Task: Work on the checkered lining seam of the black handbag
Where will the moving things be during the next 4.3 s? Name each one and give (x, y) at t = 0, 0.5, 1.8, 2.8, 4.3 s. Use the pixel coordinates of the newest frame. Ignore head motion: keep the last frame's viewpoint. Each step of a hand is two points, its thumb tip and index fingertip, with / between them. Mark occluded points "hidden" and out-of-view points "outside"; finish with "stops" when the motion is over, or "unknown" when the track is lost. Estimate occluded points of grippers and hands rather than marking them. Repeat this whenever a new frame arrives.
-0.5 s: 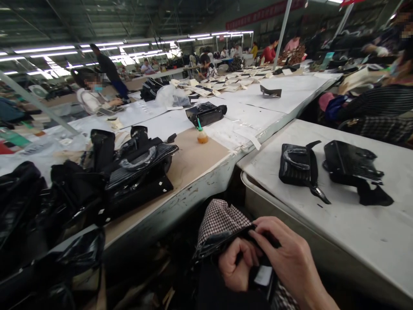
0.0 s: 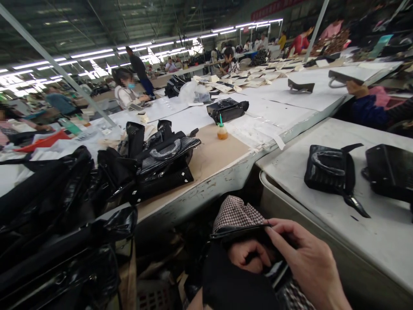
black glossy handbag: (237, 276) (241, 263) (241, 287) (257, 262) (248, 265)
left hand: (272, 264)/(271, 277) (207, 245)/(197, 258) (257, 246)/(257, 251) (239, 246)/(244, 242) (233, 229)/(236, 235)
right hand: (269, 231)/(273, 238) (271, 230)/(274, 239) (274, 249)/(278, 261) (265, 224)/(264, 224) (255, 240)/(260, 247)

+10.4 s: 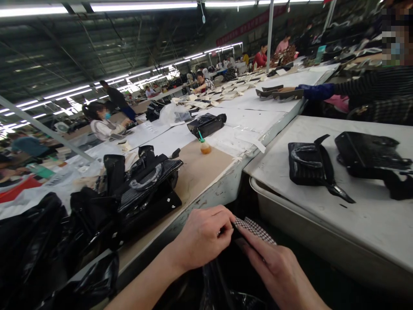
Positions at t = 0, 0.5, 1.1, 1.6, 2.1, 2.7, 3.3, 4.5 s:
black glossy handbag: (229, 280) (231, 284) (241, 291) (245, 291) (250, 285) (251, 288) (253, 295) (246, 301)
left hand: (228, 228)/(228, 237) (230, 229)/(230, 240) (227, 270)/(225, 239) (237, 257)/(242, 250) (243, 239)/(246, 240) (241, 244)/(245, 251) (235, 250)/(241, 261) (230, 249)/(231, 264)
right hand: (251, 246)/(236, 225) (253, 252)/(239, 232) (242, 234)/(228, 224) (263, 241)/(252, 238) (257, 240)/(247, 231) (255, 239)/(243, 229) (252, 243)/(240, 234) (246, 248)/(237, 240)

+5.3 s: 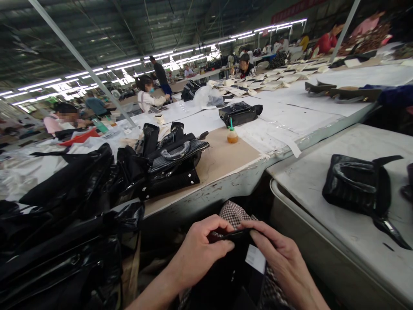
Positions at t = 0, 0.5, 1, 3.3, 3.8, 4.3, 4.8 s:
black glossy handbag: (232, 277) (229, 273) (231, 277) (241, 269) (242, 275) (271, 273) (284, 277)
left hand: (230, 245)/(235, 239) (232, 234)/(234, 237) (233, 236)/(233, 237) (225, 254)/(233, 234) (234, 263)/(251, 245) (253, 258)/(258, 230) (259, 251)/(269, 231)

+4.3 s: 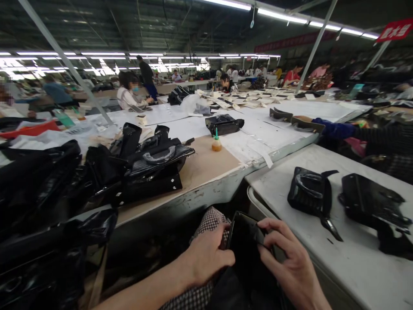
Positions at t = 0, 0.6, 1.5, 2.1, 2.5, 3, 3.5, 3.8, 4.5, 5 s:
black glossy handbag: (245, 269) (255, 270) (262, 277) (235, 275) (241, 274) (249, 274) (256, 269) (254, 269) (253, 282) (257, 294)
left hand: (230, 257)/(235, 232) (236, 250)/(245, 231) (242, 257)/(251, 245) (232, 252)/(239, 243) unknown
right hand: (263, 245)/(266, 256) (278, 253)/(254, 226) (262, 229)/(255, 235) (249, 230)/(249, 236) unknown

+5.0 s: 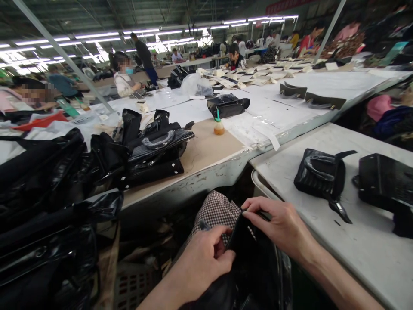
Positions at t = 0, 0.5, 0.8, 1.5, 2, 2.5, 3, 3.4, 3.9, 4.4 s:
black glossy handbag: (252, 271) (252, 259) (256, 258) (247, 253) (253, 252) (260, 253) (262, 254) (243, 257) (256, 264) (248, 271)
left hand: (230, 254)/(237, 244) (247, 218)/(251, 214) (252, 221)/(258, 210) (255, 213)/(258, 206) (254, 211)/(261, 209) (259, 210)/(265, 213) (240, 209)/(244, 216) (241, 230)/(246, 216) (247, 219)/(239, 217) (248, 228)/(242, 233)
right hand: (247, 212)/(249, 218) (255, 216)/(255, 221) (259, 220)/(262, 225) (271, 235)/(264, 233) (283, 239)/(277, 234) (290, 238)/(283, 232) (275, 222)/(270, 222) (249, 219)/(248, 224) (307, 231)/(274, 220) (274, 257)/(266, 240)

